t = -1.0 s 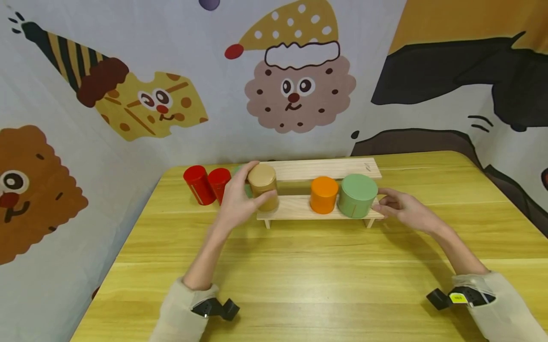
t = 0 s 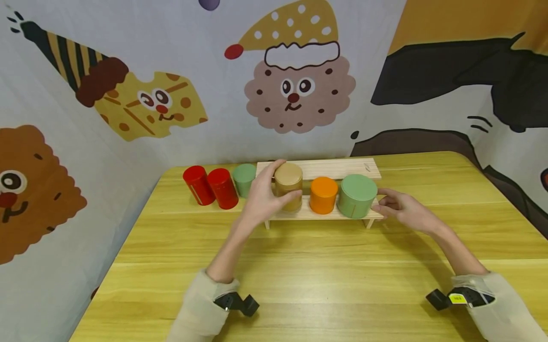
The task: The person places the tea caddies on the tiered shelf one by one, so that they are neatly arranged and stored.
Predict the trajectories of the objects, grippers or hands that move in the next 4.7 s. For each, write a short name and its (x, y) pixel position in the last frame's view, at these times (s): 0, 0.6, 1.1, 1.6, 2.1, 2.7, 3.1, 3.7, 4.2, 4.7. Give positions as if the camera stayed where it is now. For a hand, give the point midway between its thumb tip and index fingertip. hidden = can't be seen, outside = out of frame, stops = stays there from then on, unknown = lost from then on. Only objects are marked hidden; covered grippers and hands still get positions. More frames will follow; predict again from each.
left hand: (294, 177) (301, 179) (299, 178) (299, 176) (294, 171) (276, 168) (261, 168) (238, 173) (216, 174) (200, 175)

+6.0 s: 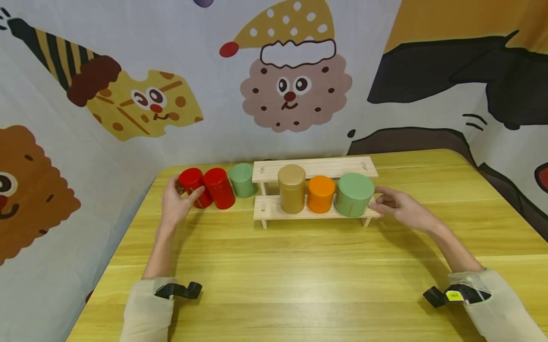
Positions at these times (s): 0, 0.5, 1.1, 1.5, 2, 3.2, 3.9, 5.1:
red tea caddy: (195, 187) (189, 184) (182, 172) (185, 165) (209, 156) (257, 149) (280, 136) (333, 134)
left hand: (194, 182) (187, 176) (178, 163) (183, 157) (207, 148) (259, 139) (282, 125) (336, 123)

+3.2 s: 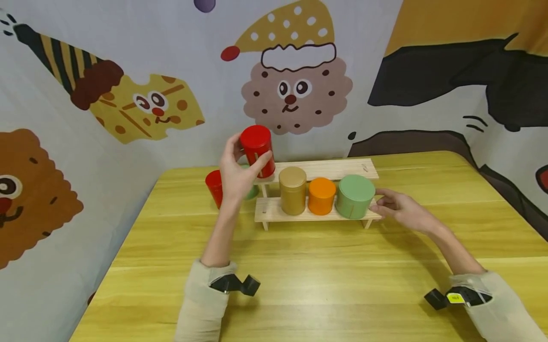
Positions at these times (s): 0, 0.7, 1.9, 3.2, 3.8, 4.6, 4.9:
red tea caddy: (258, 151) (281, 138) (333, 136) (356, 150) stops
left hand: (260, 141) (282, 128) (336, 126) (360, 139) (360, 136) (334, 133) (315, 133)

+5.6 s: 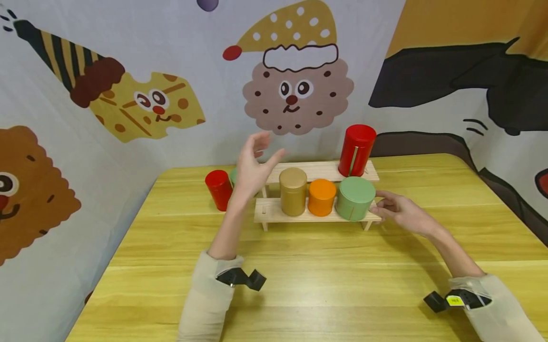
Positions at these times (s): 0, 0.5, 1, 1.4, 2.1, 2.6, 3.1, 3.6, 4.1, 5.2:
red tea caddy: (219, 190) (219, 190) (219, 190) (219, 190) (222, 189) (221, 190) (218, 182) (218, 173) (226, 162) (261, 152)
left hand: (278, 142) (256, 151) (236, 158) (225, 167) (219, 178) (219, 179) (216, 172) (217, 161) (224, 149) (262, 139)

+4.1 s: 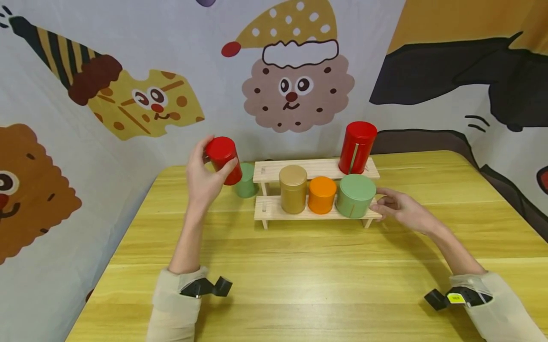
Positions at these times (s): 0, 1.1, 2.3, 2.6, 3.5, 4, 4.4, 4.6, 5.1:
red tea caddy: (225, 161) (260, 151) (295, 145) (307, 146) (320, 150) stops
left hand: (224, 147) (262, 137) (299, 131) (311, 130) (326, 132) (320, 131) (305, 134) (294, 137) (268, 145)

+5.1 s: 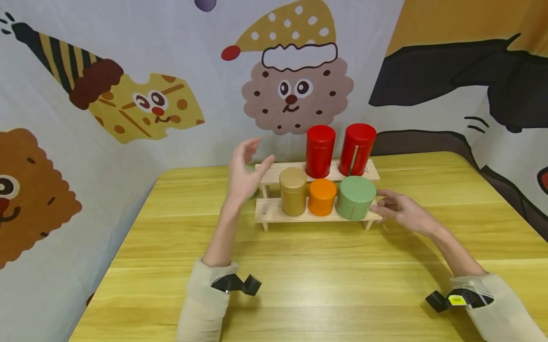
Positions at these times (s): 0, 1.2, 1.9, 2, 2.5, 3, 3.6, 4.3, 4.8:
small green tea caddy: (246, 184) (246, 184) (245, 183) (245, 183) (241, 179) (233, 168) (241, 160) (267, 158) (279, 160)
left hand: (268, 148) (243, 171) (245, 175) (245, 175) (239, 170) (229, 159) (236, 148) (262, 145) (275, 147)

